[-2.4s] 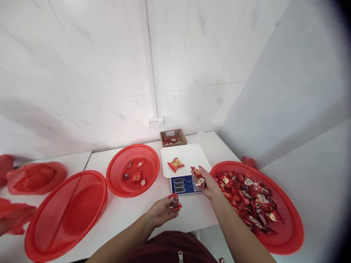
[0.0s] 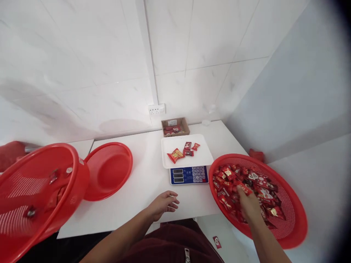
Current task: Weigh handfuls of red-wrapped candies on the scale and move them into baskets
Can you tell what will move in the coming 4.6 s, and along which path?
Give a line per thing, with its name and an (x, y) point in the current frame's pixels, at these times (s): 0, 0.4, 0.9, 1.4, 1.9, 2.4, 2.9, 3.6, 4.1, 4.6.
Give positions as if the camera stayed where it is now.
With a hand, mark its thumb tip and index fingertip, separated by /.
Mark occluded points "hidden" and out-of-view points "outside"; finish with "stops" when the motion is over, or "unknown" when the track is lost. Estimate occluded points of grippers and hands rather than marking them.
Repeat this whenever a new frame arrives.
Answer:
orange-red wrapped candy: (245, 189) (188, 159) stops
orange-red wrapped candy: hidden (198, 169) (199, 154) stops
shiny red candy packet: hidden hidden hidden hidden hidden hidden (239, 206) (251, 206) (239, 199) (204, 167)
left hand: (177, 198)/(177, 196) (164, 201)/(165, 199) (179, 206)/(177, 204) (211, 216)/(205, 212) (215, 218)/(207, 213) (192, 215)/(188, 210) (183, 214)/(181, 209) (231, 233)/(222, 225) (215, 220)/(209, 214) (169, 196)/(170, 192)
right hand: (231, 183)/(229, 186) (193, 159)/(196, 157) (221, 163)/(221, 159) (228, 205)/(215, 194) (228, 203)/(222, 198) (228, 201)/(227, 197) (235, 205)/(235, 198) (250, 207)/(244, 200) (239, 200)/(234, 195) (205, 162)/(208, 159)

